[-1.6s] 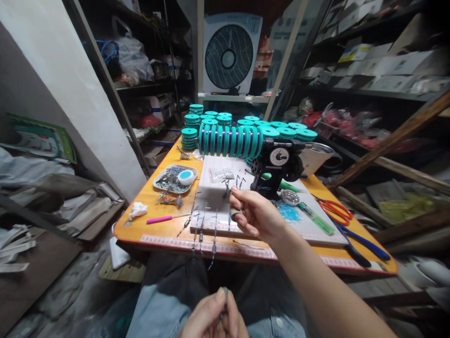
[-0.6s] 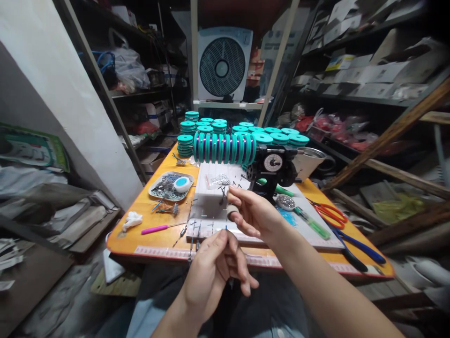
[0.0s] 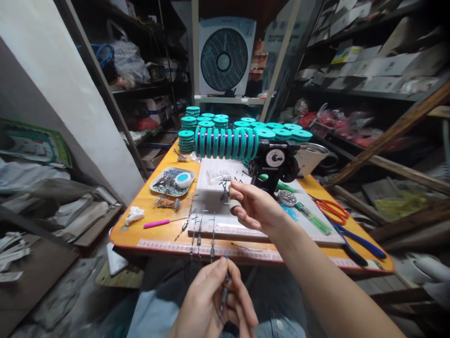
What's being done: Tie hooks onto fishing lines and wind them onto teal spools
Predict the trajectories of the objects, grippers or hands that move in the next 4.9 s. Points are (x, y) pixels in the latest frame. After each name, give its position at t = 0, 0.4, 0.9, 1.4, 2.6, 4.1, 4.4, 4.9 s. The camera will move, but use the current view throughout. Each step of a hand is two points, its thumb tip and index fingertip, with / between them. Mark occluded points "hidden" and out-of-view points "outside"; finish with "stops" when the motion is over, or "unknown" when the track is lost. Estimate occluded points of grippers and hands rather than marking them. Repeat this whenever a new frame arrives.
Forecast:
fishing line rig with beads and sinker: (225, 289) (224, 290) (226, 249) (227, 235) (228, 259) (227, 238) (225, 226) (225, 238)
left hand: (224, 257)/(240, 283) (221, 269)/(238, 294) (225, 245)/(233, 229) (234, 198)/(242, 212) (228, 240)/(241, 258) (225, 203)/(233, 198) (230, 192)/(241, 205) (232, 204)/(235, 229)
right hand: (232, 181)/(239, 198) (234, 181)/(241, 197) (231, 183)/(217, 195) (226, 184)/(226, 202) (230, 172)/(240, 188) (227, 170)/(218, 185) (229, 167)/(221, 184) (232, 162)/(240, 175)

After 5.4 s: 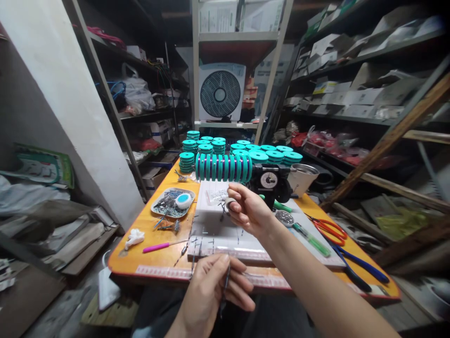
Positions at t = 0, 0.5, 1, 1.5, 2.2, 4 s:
fishing line rig with beads and sinker: (226, 286) (223, 289) (218, 275) (219, 270) (216, 271) (222, 275)
fishing line rig with beads and sinker: hidden hidden hidden hidden (237, 229) outside
left hand: (231, 255)/(244, 271) (221, 258)/(237, 257) (220, 264)/(224, 275) (221, 265)/(222, 275) (214, 275)/(214, 257) unknown
right hand: (230, 186)/(238, 198) (238, 196)/(224, 204) (222, 264)/(220, 264) (223, 255)/(219, 257) (230, 201)/(227, 216) (239, 210)/(236, 226)

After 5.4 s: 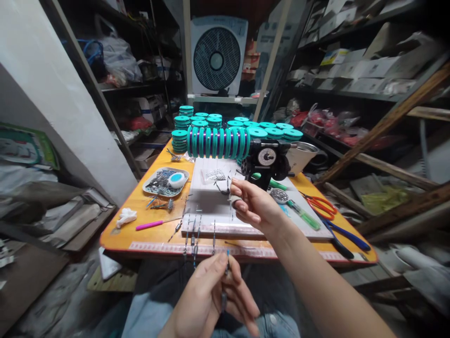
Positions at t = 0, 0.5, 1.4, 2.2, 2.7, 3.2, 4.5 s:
fishing line rig with beads and sinker: (226, 282) (226, 288) (219, 281) (228, 285) (222, 241) (225, 267) (228, 265)
left hand: (224, 251)/(236, 279) (223, 268)/(245, 287) (215, 275)/(225, 313) (219, 206)/(226, 199) (230, 197)/(234, 210) (228, 232)/(236, 250) (222, 232)/(231, 230)
right hand: (233, 179)/(238, 194) (231, 185)/(223, 199) (218, 264)/(213, 268) (232, 277)/(236, 282) (234, 167)/(228, 180) (231, 166)/(240, 181) (232, 163)/(226, 178)

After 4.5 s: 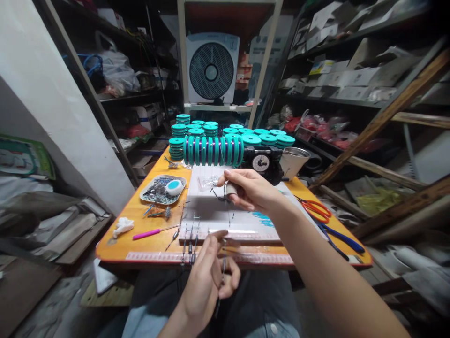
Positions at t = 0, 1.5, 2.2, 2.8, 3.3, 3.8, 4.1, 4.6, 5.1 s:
fishing line rig with beads and sinker: (224, 272) (221, 266) (225, 267) (212, 262) (209, 258) (210, 255) (212, 257) (208, 284) (207, 249)
left hand: (218, 239)/(227, 237) (218, 232)/(231, 228) (226, 237)/(233, 246) (217, 253)/(221, 261) (211, 250)/(214, 263) (213, 251)/(209, 264) (214, 250)/(214, 261) (208, 256)/(217, 263) (211, 252)/(214, 257)
right hand: (226, 171)/(220, 186) (227, 170)/(235, 185) (227, 171)/(232, 186) (218, 244)/(214, 247) (215, 237)/(210, 244) (213, 251)/(213, 252) (216, 247)/(213, 251) (227, 234)/(221, 228) (213, 184)/(211, 190)

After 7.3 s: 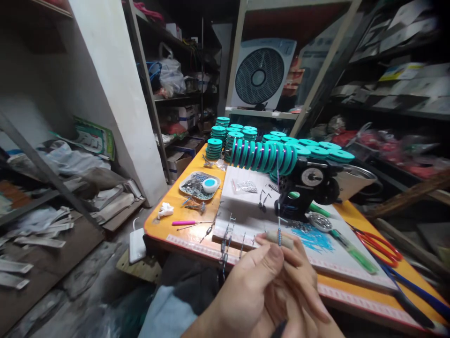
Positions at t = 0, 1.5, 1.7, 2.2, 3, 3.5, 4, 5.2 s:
fishing line rig with beads and sinker: (279, 246) (286, 254) (287, 255) (283, 270) (269, 292) (267, 280) (268, 287) (270, 288)
left hand: (275, 243)/(307, 272) (287, 241)/(291, 233) (292, 231)/(301, 250) (278, 235)/(292, 262) (260, 276)/(293, 300) (262, 272)/(289, 309) (263, 278)/(292, 312) (276, 306)/outside
right hand: (267, 258)/(258, 240) (293, 217)/(273, 221) (292, 219)/(272, 222) (287, 197)/(296, 217) (281, 242)/(263, 247) (273, 250)/(270, 261) (278, 268)/(263, 267) (276, 286)/(267, 282)

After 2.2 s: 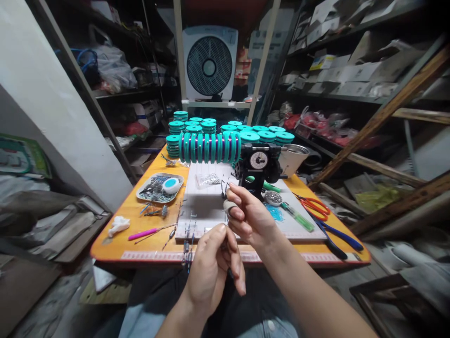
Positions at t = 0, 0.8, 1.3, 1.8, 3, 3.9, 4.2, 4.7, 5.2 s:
fishing line rig with beads and sinker: (227, 258) (217, 283) (213, 273) (216, 279) (218, 279) (228, 245) (225, 254) (228, 265) (224, 264)
left hand: (222, 225)/(234, 248) (214, 268)/(236, 283) (212, 265)/(231, 295) (215, 270)/(236, 296) (220, 297)/(240, 326) (230, 212)/(238, 225) (226, 223)/(237, 234) (227, 236)/(226, 243) (225, 229)/(224, 235)
right hand: (230, 185)/(238, 203) (226, 231)/(214, 239) (217, 241)/(218, 252) (221, 257)/(212, 260) (222, 275)/(217, 273) (229, 177)/(232, 189) (228, 175)/(235, 188) stops

